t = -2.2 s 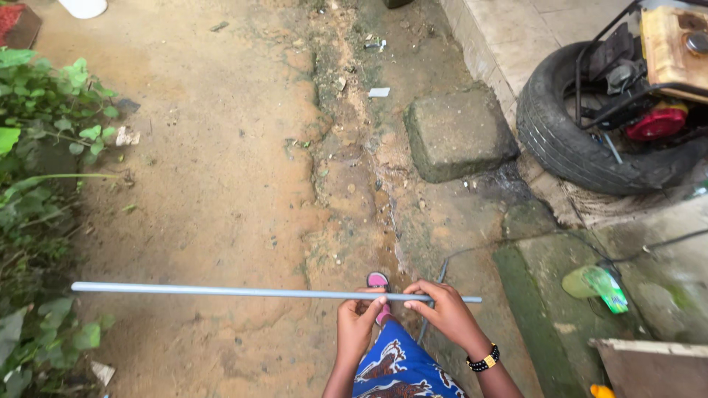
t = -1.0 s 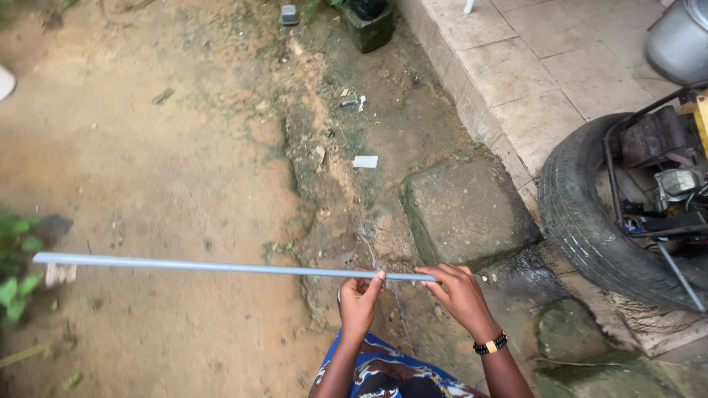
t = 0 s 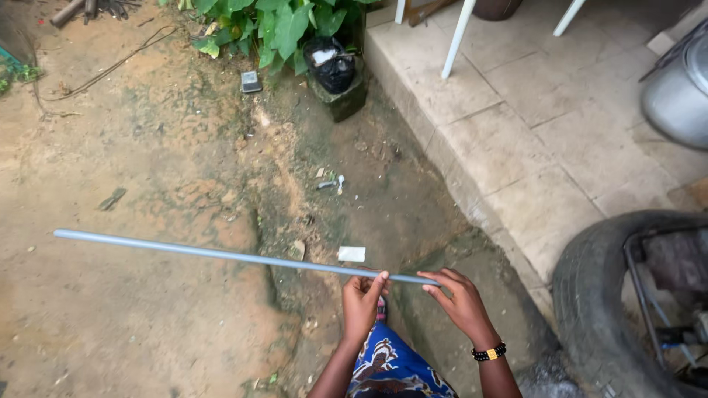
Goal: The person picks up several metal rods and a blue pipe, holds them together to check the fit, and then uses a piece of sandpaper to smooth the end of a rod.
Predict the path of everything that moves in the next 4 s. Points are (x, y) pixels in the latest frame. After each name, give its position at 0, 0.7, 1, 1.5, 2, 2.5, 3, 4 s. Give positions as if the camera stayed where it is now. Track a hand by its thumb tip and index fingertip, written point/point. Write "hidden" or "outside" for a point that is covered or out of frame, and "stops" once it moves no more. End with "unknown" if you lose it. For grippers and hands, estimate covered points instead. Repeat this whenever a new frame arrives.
long gray metal rod: (252, 259) (368, 106) (439, 40) (540, 7) outside outside outside outside
left hand: (384, 274)/(385, 274) (456, 147)/(459, 149) (508, 93)/(517, 91) (590, 89)/(603, 91) outside outside outside outside
right hand: (425, 288)/(421, 273) (496, 157)/(501, 148) (549, 108)/(554, 101) (635, 109)/(646, 103) outside outside outside outside

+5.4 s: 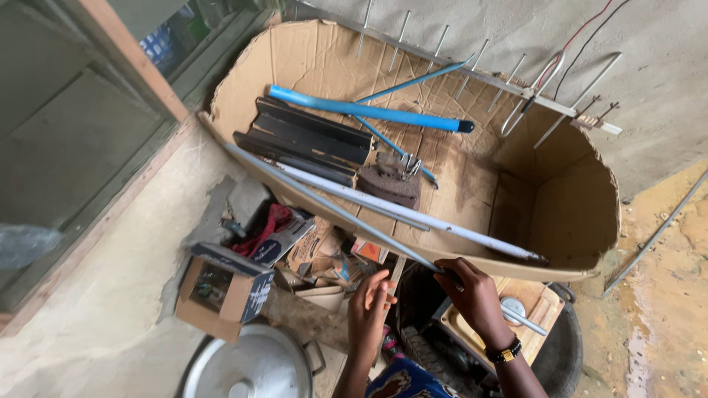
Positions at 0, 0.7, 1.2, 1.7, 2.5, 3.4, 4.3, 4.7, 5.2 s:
long gray metal rod: (371, 230) (351, 190) (333, 190) (327, 189) (325, 188) (329, 189) (341, 191) stops
left hand: (383, 283)/(386, 270) (396, 217)/(402, 214) (397, 212)/(404, 211) (400, 210)/(407, 211) (407, 216)/(413, 216) (410, 219)/(417, 220) (378, 260)/(388, 262) (356, 308)/(371, 312) (416, 364)/(432, 378)
right hand: (438, 278)/(440, 263) (391, 200)/(384, 190) (368, 199)/(358, 190) (387, 211)/(382, 201) (393, 212)/(400, 208) (428, 224)/(429, 224) (428, 251)/(419, 252) (409, 311)/(397, 308) outside

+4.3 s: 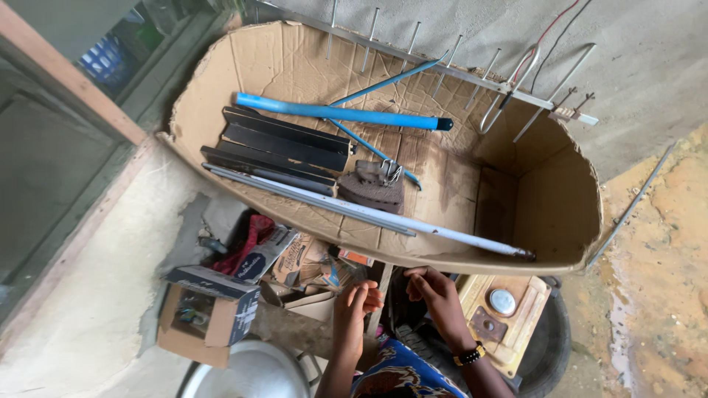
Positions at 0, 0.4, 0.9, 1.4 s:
left hand: (363, 287)/(374, 286) (344, 343)/(359, 345) outside outside
right hand: (415, 274)/(405, 275) (399, 344)/(386, 341) outside outside

